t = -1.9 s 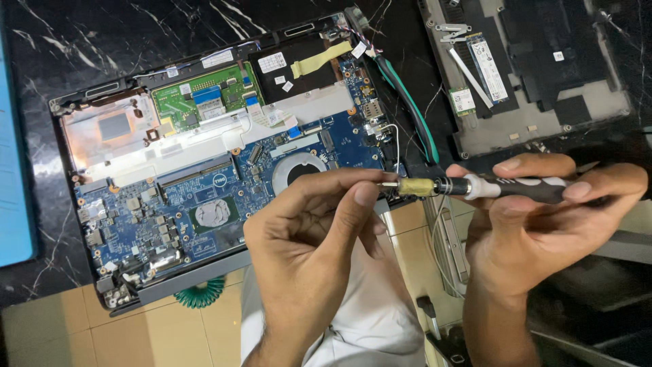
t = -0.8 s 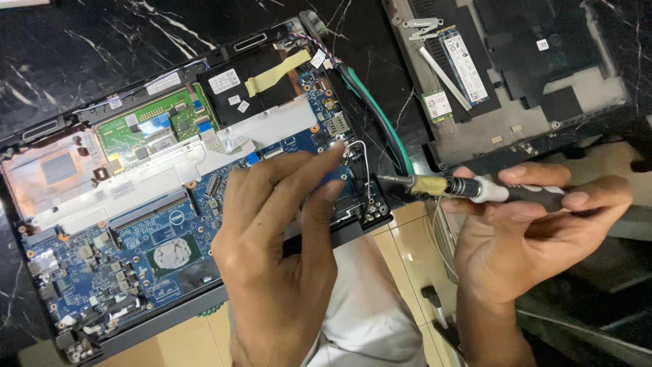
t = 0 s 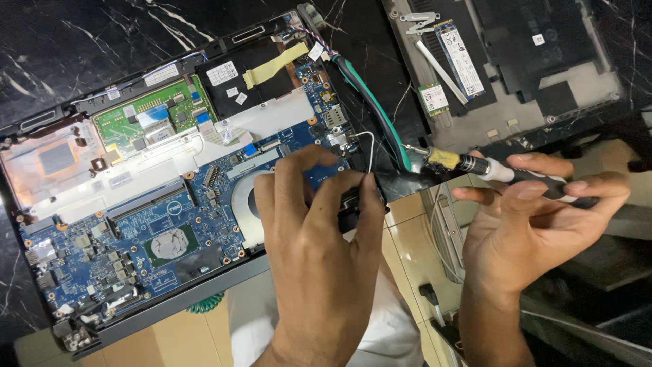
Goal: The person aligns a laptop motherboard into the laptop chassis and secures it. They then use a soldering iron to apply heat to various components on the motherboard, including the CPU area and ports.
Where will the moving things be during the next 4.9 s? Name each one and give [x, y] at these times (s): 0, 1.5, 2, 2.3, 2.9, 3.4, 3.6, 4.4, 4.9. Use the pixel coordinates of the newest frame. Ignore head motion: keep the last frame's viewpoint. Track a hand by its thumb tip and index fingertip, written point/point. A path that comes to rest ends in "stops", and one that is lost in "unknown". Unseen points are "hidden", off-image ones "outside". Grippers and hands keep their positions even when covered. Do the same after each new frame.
precision screwdriver with yellow band: [499, 172] [511, 178] [509, 165] [500, 157] [490, 156] [485, 160] [493, 165] [538, 155] [585, 152]
thin white antenna cable: [372, 153] [330, 212] [338, 208] [322, 206] [327, 245] [327, 248] [326, 250] [327, 196] [328, 159]
left hand: [371, 178]/[362, 179] [342, 220]/[354, 217] [312, 215]/[317, 218] [277, 203]/[295, 213] [282, 251]/[316, 264] [284, 243]/[315, 267] [304, 257]/[313, 266] [426, 187]/[401, 156] [443, 184]/[445, 165]
right hand: [530, 177]/[571, 191] [535, 164]/[606, 170] [543, 169]/[607, 148] [524, 161]/[589, 145] [529, 153]/[563, 143] [522, 153]/[564, 137] [541, 157]/[578, 143] [564, 181]/[557, 175] [622, 208]/[596, 185]

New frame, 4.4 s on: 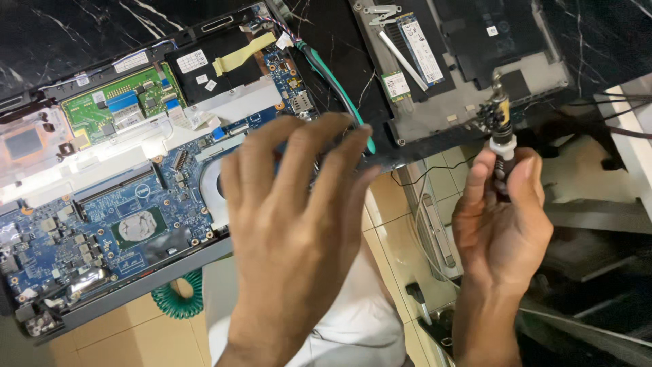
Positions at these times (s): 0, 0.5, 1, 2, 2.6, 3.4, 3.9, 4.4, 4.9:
precision screwdriver with yellow band: [501, 141] [540, 134] [527, 145] [493, 150] [448, 145] [374, 130] [428, 115] [401, 164] [362, 172]
thin white antenna cable: [300, 175] [299, 136] stops
left hand: [386, 161]/[361, 130] [407, 163]/[409, 146] [402, 169]/[406, 151] [381, 182]/[334, 160] [33, 265]/[4, 263] outside [246, 245]/[228, 219] [219, 236]/[210, 221] [163, 242]/[182, 217]
right hand: [524, 164]/[519, 159] [574, 185]/[551, 165] [518, 206]/[505, 158] [491, 178]/[483, 207] [435, 182]/[449, 204] [355, 183]/[397, 194] [447, 140]/[454, 122] [415, 171]/[428, 154] [372, 182]/[385, 163]

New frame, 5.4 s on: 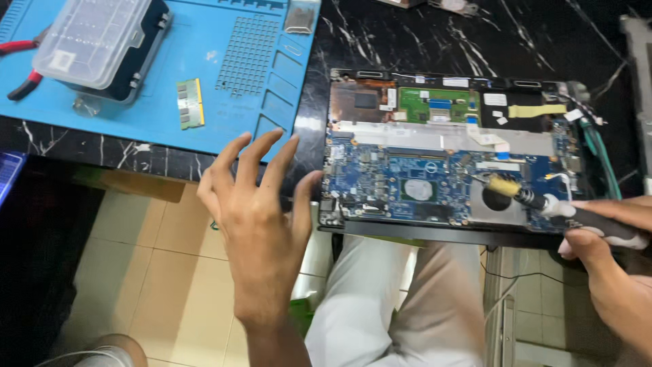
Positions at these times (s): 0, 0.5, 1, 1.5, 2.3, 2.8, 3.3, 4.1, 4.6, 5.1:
precision screwdriver with yellow band: [558, 209] [370, 113] [417, 91] [432, 61] [573, 198] [603, 219] [576, 195] outside outside hidden
left hand: [315, 170]/[298, 142] [295, 158]/[254, 143] [296, 158]/[266, 132] [301, 162]/[261, 130] [461, 160]/[473, 156] [523, 185]/[516, 185] [483, 164]/[479, 165] [541, 201]/[592, 185] [558, 181]/[589, 181] [574, 211]/[572, 224]
right hand: [570, 217]/[580, 218] [381, 125]/[383, 102] [434, 98]/[433, 91] [443, 71]/[461, 49] [615, 197]/[639, 191] [632, 213]/[651, 213] [587, 192]/[597, 201] outside outside unknown

